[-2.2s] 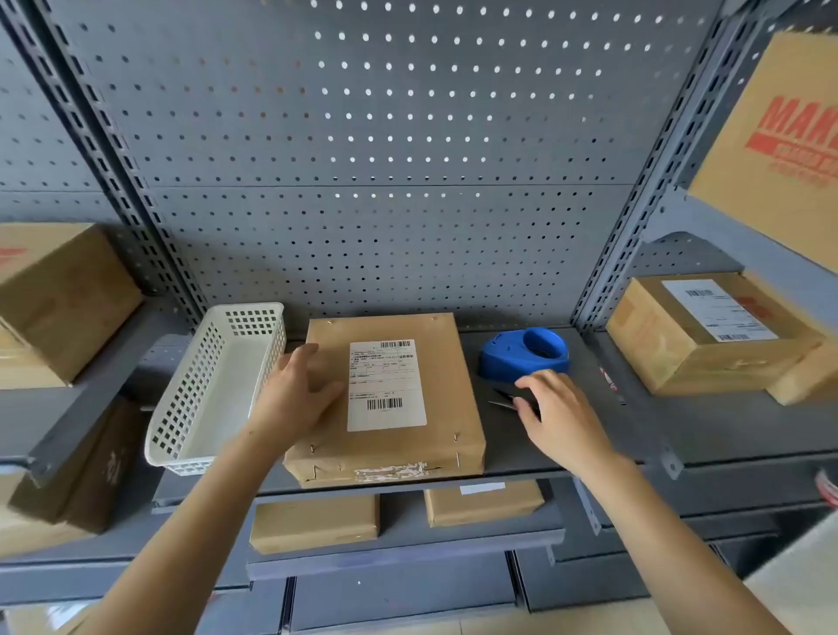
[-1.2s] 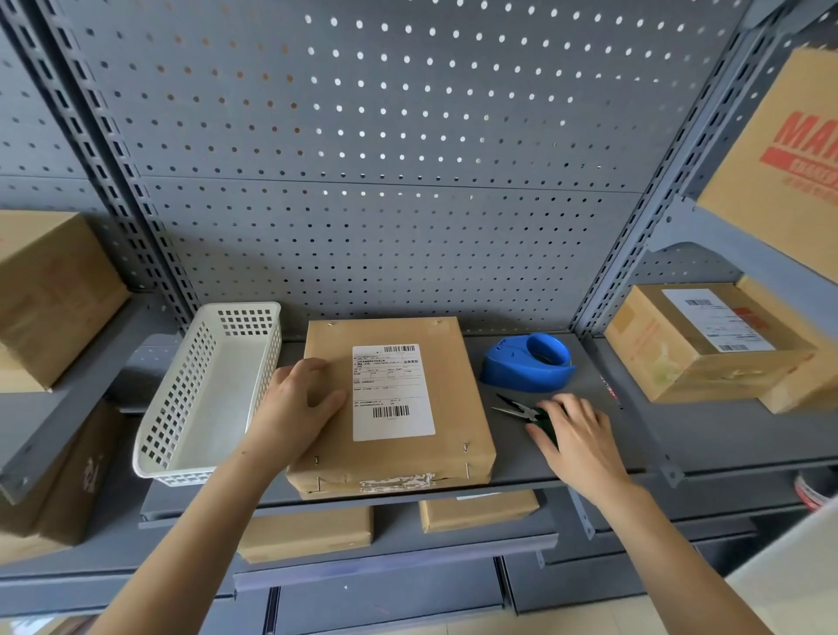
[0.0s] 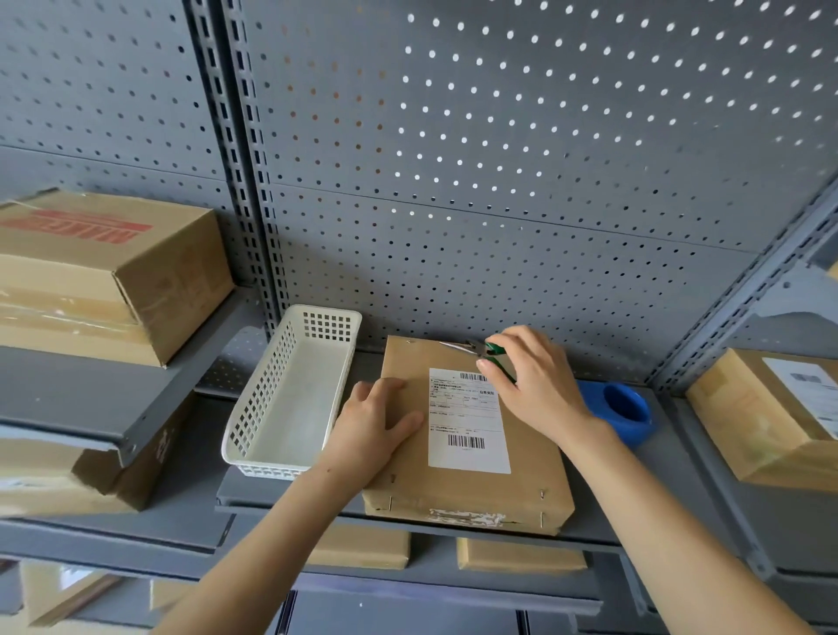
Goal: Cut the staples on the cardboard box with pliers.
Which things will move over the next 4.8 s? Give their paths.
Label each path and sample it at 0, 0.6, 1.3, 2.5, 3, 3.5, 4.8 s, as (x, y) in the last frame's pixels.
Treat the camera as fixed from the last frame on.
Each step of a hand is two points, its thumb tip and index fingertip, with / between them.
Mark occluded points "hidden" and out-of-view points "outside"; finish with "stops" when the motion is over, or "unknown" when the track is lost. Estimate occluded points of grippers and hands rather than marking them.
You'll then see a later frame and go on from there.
green-handled needle-nose pliers: (482, 351) (444, 350) (442, 348) (444, 350) (446, 351) (443, 348) (407, 309)
thin metal nail: (410, 343) (410, 343) (410, 343) (406, 342) (406, 342) (405, 338) (364, 295)
right hand: (485, 362)/(494, 345) (444, 355)/(453, 345) (445, 356)/(456, 340) (448, 356)/(461, 341) (449, 355)/(463, 345) (451, 351)/(463, 341) (414, 316)/(415, 322)

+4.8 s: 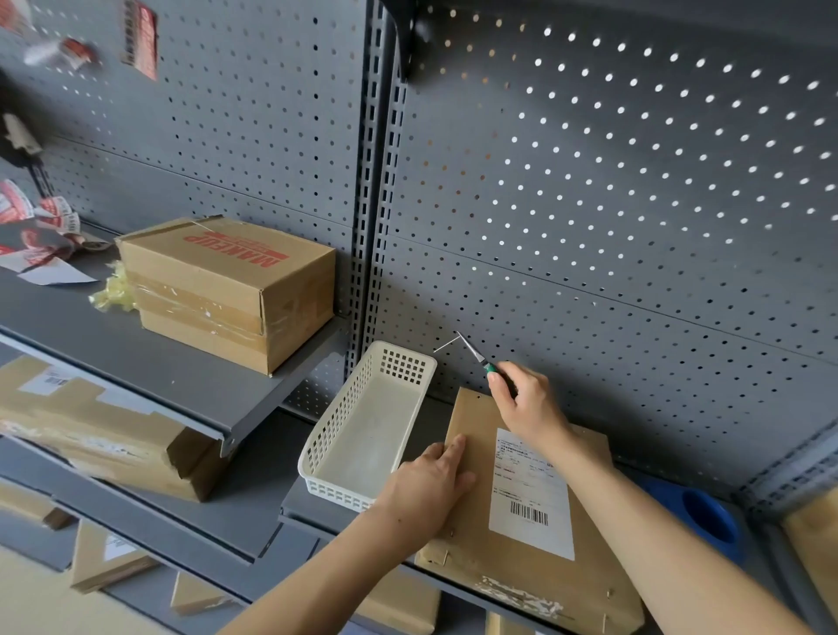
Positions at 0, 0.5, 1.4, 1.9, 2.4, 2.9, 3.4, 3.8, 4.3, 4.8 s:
green-handled needle-nose pliers: (486, 365) (444, 365) (442, 366) (484, 376) (563, 413) (626, 448) (631, 458) (623, 456) stops
thin metal nail: (446, 344) (403, 353) hidden hidden hidden hidden hidden hidden hidden hidden
left hand: (471, 471)/(460, 431) (473, 474)/(460, 432) (473, 472)/(461, 432) (473, 471)/(462, 431) (474, 469)/(466, 430) (489, 454)/(479, 414) (493, 457)/(480, 424) stops
right hand: (491, 374)/(490, 379) (448, 370)/(453, 362) (439, 374)/(447, 360) (480, 380)/(489, 364) (563, 415)/(569, 402) (627, 457)/(637, 448) (632, 467)/(643, 461) (626, 468)/(638, 457) (626, 476)/(641, 463) (628, 478)/(646, 463)

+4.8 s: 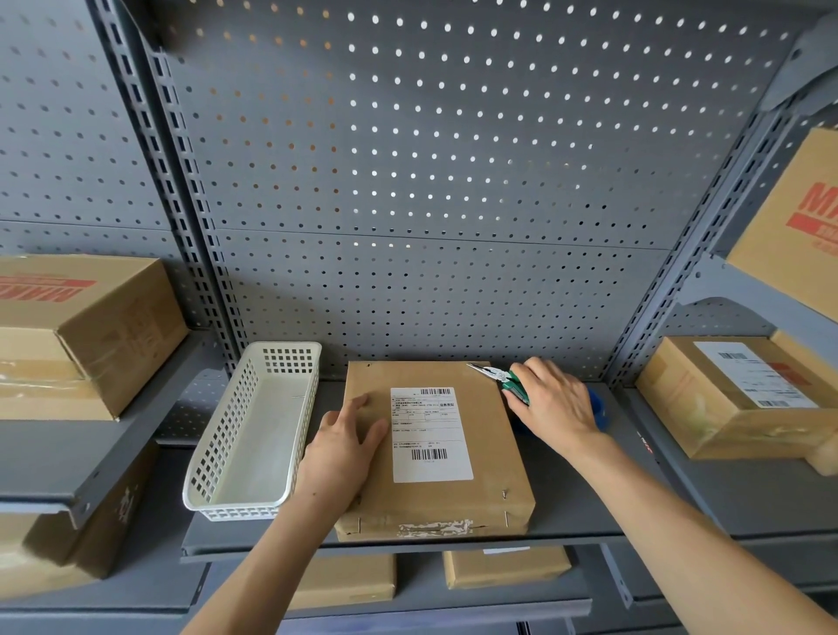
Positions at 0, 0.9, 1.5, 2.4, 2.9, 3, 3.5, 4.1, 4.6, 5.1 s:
green-handled needle-nose pliers: (504, 378) (513, 378) (512, 373) (471, 347) (413, 337) (399, 337) (344, 340) (322, 358) (324, 358) (355, 354)
thin metal nail: (469, 367) (475, 364) (471, 360) (433, 329) (374, 323) (360, 326) (313, 334) (286, 360) (286, 391) (286, 391)
left hand: (383, 417)/(366, 392) (383, 417)/(366, 393) (383, 417)/(366, 393) (368, 418)/(345, 392) (350, 418)/(337, 404) (348, 419)/(337, 406) (349, 417)/(342, 405) (347, 418)/(341, 404) (349, 418)/(343, 405) (354, 420)/(348, 411)
right hand: (512, 392)/(523, 375) (519, 391)/(532, 377) (516, 390)/(530, 373) (474, 360)/(487, 379) (414, 346)/(436, 368) (401, 346)/(424, 368) (350, 348)/(372, 366) (319, 365)/(329, 362) (321, 364)/(331, 359) (352, 360)/(360, 350)

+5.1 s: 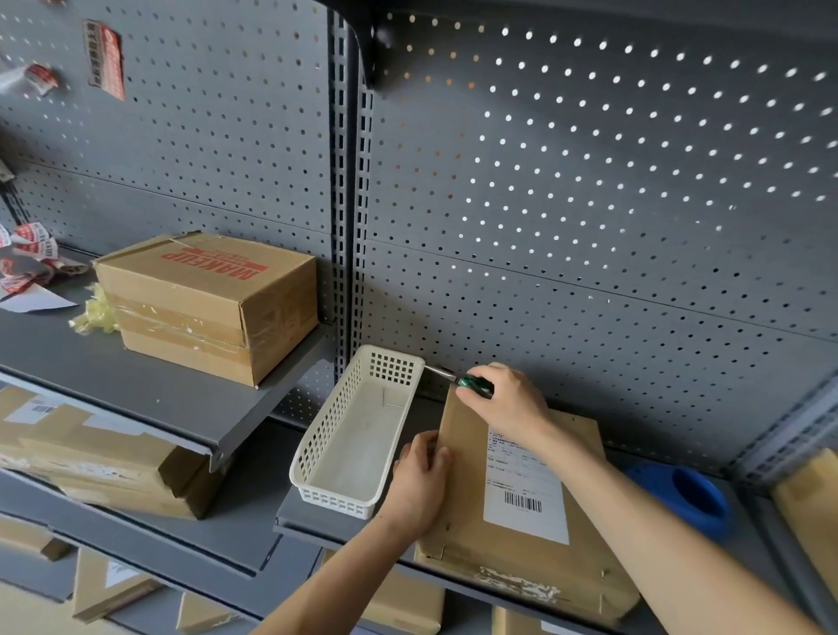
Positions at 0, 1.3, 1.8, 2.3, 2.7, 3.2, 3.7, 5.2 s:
green-handled needle-nose pliers: (461, 380) (527, 485) (513, 527) (507, 531) (504, 530) (505, 521) (511, 501) (511, 410)
thin metal nail: (446, 527) (446, 527) (446, 527) (446, 527) (446, 528) (448, 520) (450, 495) (477, 376)
right hand: (458, 385)/(465, 377) (530, 500)/(531, 470) (519, 544)/(517, 508) (514, 549)/(509, 520) (511, 545)/(506, 521) (507, 537)/(504, 510) (512, 516)/(509, 494) (513, 410)/(505, 436)

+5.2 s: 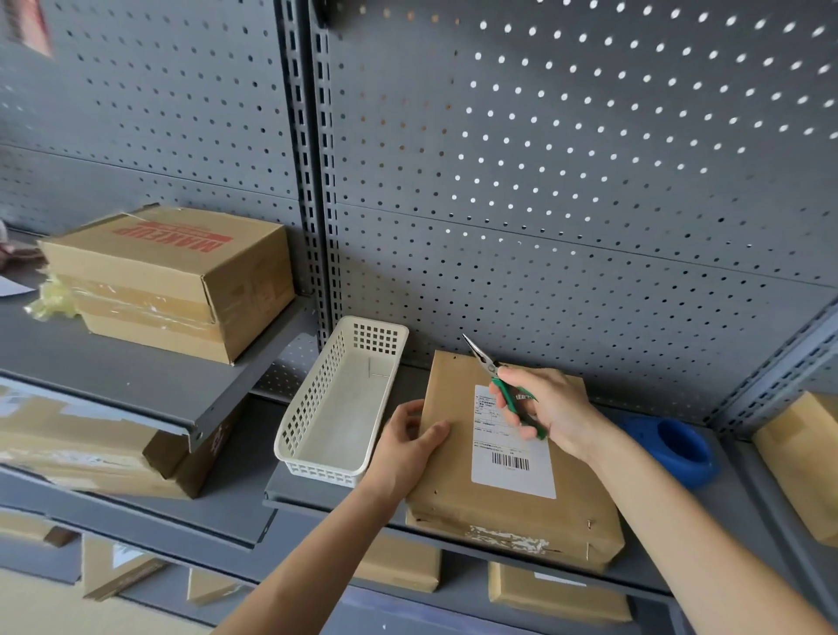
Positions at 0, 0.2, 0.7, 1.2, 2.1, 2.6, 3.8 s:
green-handled needle-nose pliers: (495, 372) (480, 358) (436, 335) (412, 334) (424, 336) (494, 356) (635, 500)
thin metal nail: (461, 340) (445, 324) (403, 313) (373, 330) (370, 370) stops
left hand: (446, 417)/(429, 400) (445, 418)/(429, 402) (446, 419)/(429, 405) (446, 418)/(429, 405) (447, 419)/(429, 405) (445, 418)/(429, 404) (476, 414)/(431, 402)
right hand: (497, 372)/(490, 398) (478, 353)/(474, 376) (433, 331)/(436, 351) (404, 340)/(417, 339) (422, 341)/(431, 331) (491, 361)/(499, 353) (639, 515)/(633, 500)

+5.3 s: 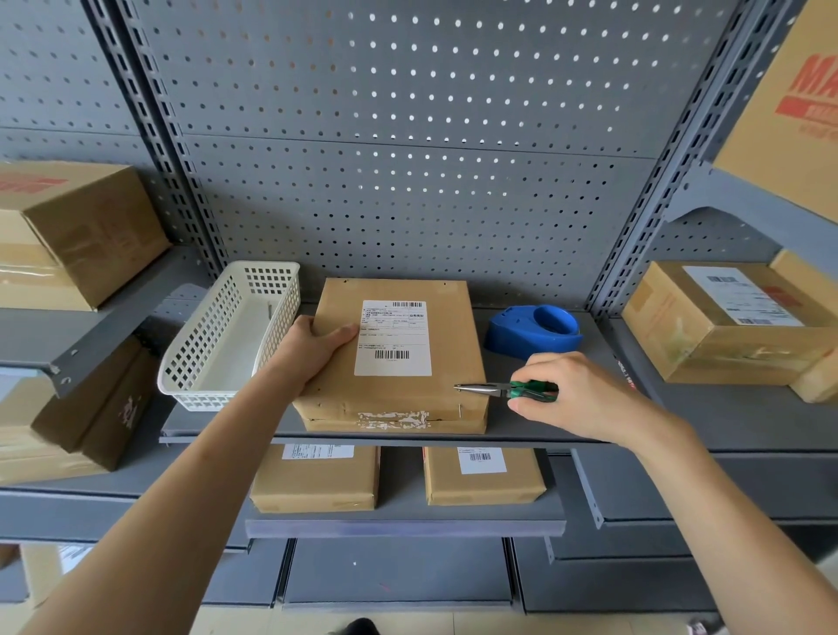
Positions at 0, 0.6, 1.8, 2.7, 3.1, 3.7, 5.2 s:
green-handled needle-nose pliers: (511, 390) (511, 382) (477, 307) (397, 267) (350, 259) (296, 260) (296, 263)
thin metal nail: (458, 390) (459, 384) (427, 303) (356, 254) (311, 247) (260, 262) (262, 298)
left hand: (356, 322)/(325, 322) (356, 321)/(325, 322) (354, 319)/(323, 322) (329, 326)/(317, 329) (323, 325)/(317, 327) (309, 324)/(319, 327) (313, 325)/(321, 329)
right hand: (510, 401)/(514, 400) (511, 394)/(513, 393) (482, 316)/(477, 316) (398, 274)/(410, 295) (355, 265)/(373, 285) (297, 264)/(311, 276) (293, 267)/(304, 260)

